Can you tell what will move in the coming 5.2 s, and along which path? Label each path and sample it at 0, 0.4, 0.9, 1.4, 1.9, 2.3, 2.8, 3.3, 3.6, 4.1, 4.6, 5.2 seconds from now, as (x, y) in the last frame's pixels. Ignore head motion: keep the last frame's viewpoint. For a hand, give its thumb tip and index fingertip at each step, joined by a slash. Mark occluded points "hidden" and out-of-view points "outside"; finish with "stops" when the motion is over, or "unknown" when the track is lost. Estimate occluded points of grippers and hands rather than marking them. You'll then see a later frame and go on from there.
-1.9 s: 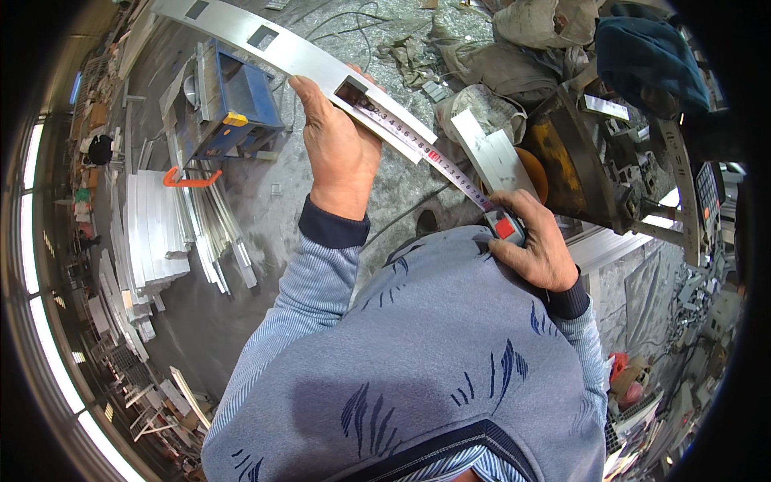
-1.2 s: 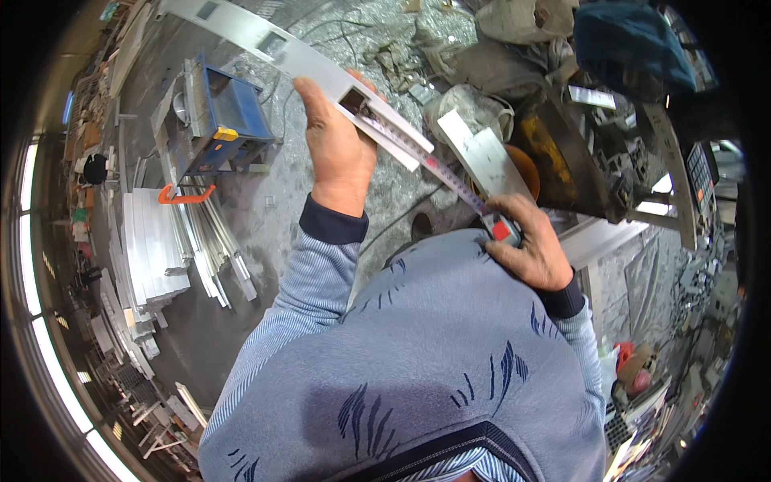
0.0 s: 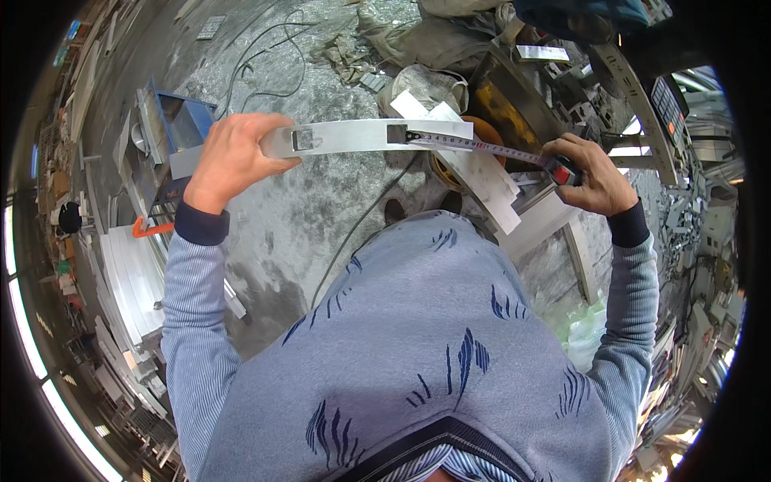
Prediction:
aluminum tube with square holes: (325, 137) (337, 139) (339, 141) (365, 158) (377, 141) (334, 94) (413, 65) (430, 14) (430, 15) (528, 108) (566, 286) (473, 346)
tape measure: (563, 171) (563, 177) (556, 182) (561, 195) (692, 167) (673, 146) (675, 143) hidden hidden hidden hidden hidden
left hand: (292, 157)/(288, 126) (296, 158)/(297, 125) (299, 157)/(302, 124) (329, 191)/(318, 174) (361, 184)/(349, 175) (356, 146)/(342, 138) (422, 124)/(404, 107) (454, 22)/(444, 33) (455, 31)/(451, 39) (531, 169)/(532, 150) (537, 271)/(567, 248) (508, 284)/(516, 277)
right hand: (568, 190)/(551, 154) (565, 197)/(551, 160) (559, 200)/(545, 166) (559, 208)/(560, 177) (702, 161)/(696, 159) (686, 145)/(680, 155) (695, 163)/(693, 164) (654, 238)/(672, 228) (582, 369)/(617, 365) (482, 236)/(540, 221) (500, 294)/(516, 301) (465, 332)/(457, 325)

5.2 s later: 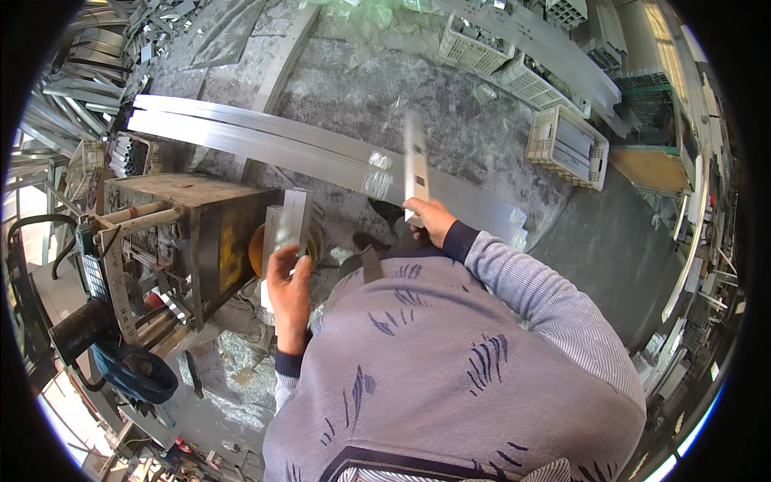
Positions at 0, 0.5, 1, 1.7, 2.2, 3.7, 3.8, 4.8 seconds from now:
aluminum tube with square holes: (417, 172) (320, 188) (448, 183) (382, 220) (433, 195) (456, 235) (456, 235) (394, 200)
cream plastic crate: (567, 148) (567, 148) (567, 148) (567, 148) (567, 148) (498, 119) (491, 116) (376, 77)
left hand: (306, 261)/(298, 248) (358, 232)/(358, 215) (433, 223)/(426, 208) (378, 258)/(375, 262) (424, 248)/(408, 243) (461, 276)/(446, 277) (460, 276)/(445, 277) (430, 250)/(412, 250)
right hand: (404, 203)/(405, 209) (358, 281)/(355, 258) (432, 273)/(422, 247) (550, 273)/(552, 269) (588, 249)/(589, 249) (477, 103)/(479, 101) (467, 97)/(469, 95) (448, 222)/(439, 213)

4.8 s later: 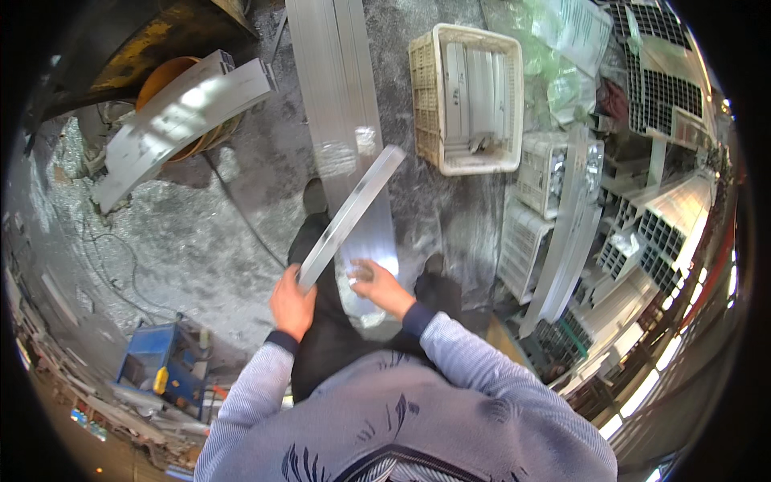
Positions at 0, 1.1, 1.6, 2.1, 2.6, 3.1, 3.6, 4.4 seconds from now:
aluminum tube with square holes: (343, 221) (488, 58) (481, 50) stops
left hand: (313, 287)/(297, 267) (336, 413)/(328, 416) (313, 392)/(306, 394) (285, 330)/(282, 328) (210, 311)/(208, 304) (223, 330)/(221, 324) (244, 355)/(244, 350) (159, 258)/(152, 248)
right hand: (357, 283)/(357, 259) (456, 60)/(453, 68) (453, 89)/(448, 91) (373, 91)/(370, 89) (255, 113)/(265, 103) (263, 80)/(275, 76) (265, 85)/(275, 84) outside/(229, 7)

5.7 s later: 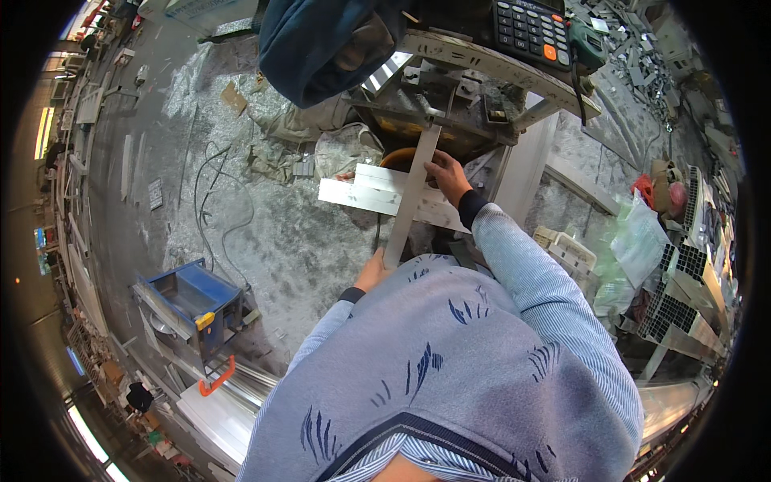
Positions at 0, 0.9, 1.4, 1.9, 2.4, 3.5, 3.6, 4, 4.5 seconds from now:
plain aluminum tube: (411, 196) (415, 188) (414, 175) (420, 158) (432, 127) stops
left hand: (400, 268)/(387, 252) (408, 257)/(396, 243) (402, 259)/(390, 247) (416, 226)/(404, 216) (443, 156)/(428, 153) (382, 225)/(371, 222) (370, 242)/(361, 240) (306, 197)/(295, 187) outside
right hand: (425, 162)/(426, 153) (426, 154)/(423, 142) (425, 154)/(421, 143) (463, 171)/(464, 153) (559, 106)/(561, 99) (550, 91)/(548, 85) (548, 89)/(546, 84) (533, 87)/(533, 81) (528, 93)/(529, 85)

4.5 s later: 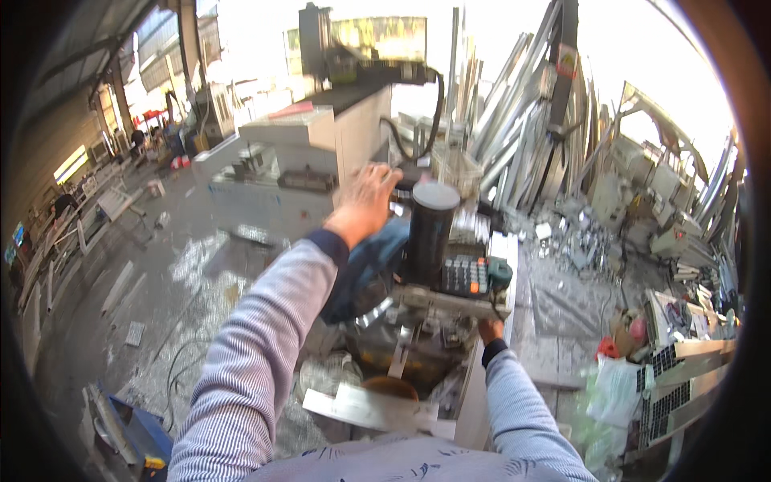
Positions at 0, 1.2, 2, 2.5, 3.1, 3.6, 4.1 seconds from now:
left hand: (387, 204)/(394, 182) (402, 196)/(399, 195) (406, 193)/(400, 188) (395, 192)/(389, 187) (384, 192)/(378, 189) (396, 194)/(389, 190) (400, 191)/(398, 187)
right hand: (477, 317)/(478, 310) (485, 316)/(485, 310) (481, 320)/(483, 313) (475, 316)/(474, 309) (472, 316)/(475, 307) (474, 327)/(473, 324) (446, 480)/(452, 481)

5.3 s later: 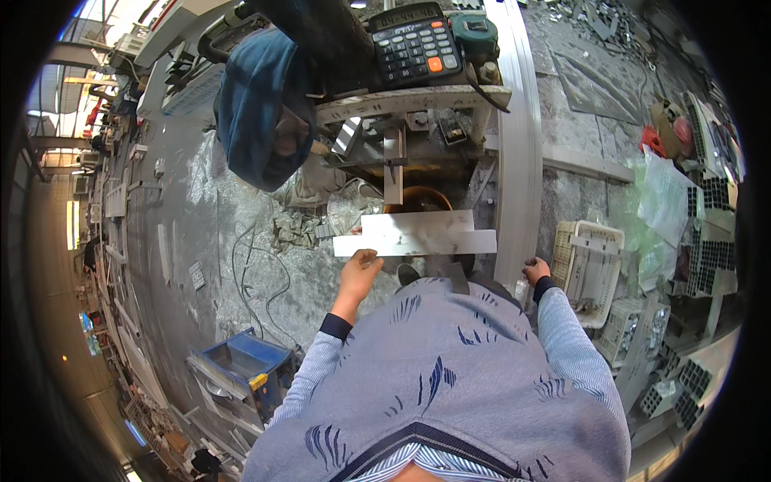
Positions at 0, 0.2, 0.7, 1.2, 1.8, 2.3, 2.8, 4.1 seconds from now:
left hand: (380, 261)/(375, 254) (390, 245)/(381, 237) (414, 196)/(402, 194) (417, 187)/(410, 183) (424, 185)/(421, 181) (428, 185)/(423, 181) (429, 184)/(422, 178) (429, 183)/(415, 176)
right hand: (521, 270)/(523, 264) (515, 246)/(515, 239) (495, 230)/(494, 220) (477, 159)/(474, 138) (478, 155)/(470, 127) (459, 158)/(457, 138) (423, 149)/(410, 154) (409, 142)/(395, 152)

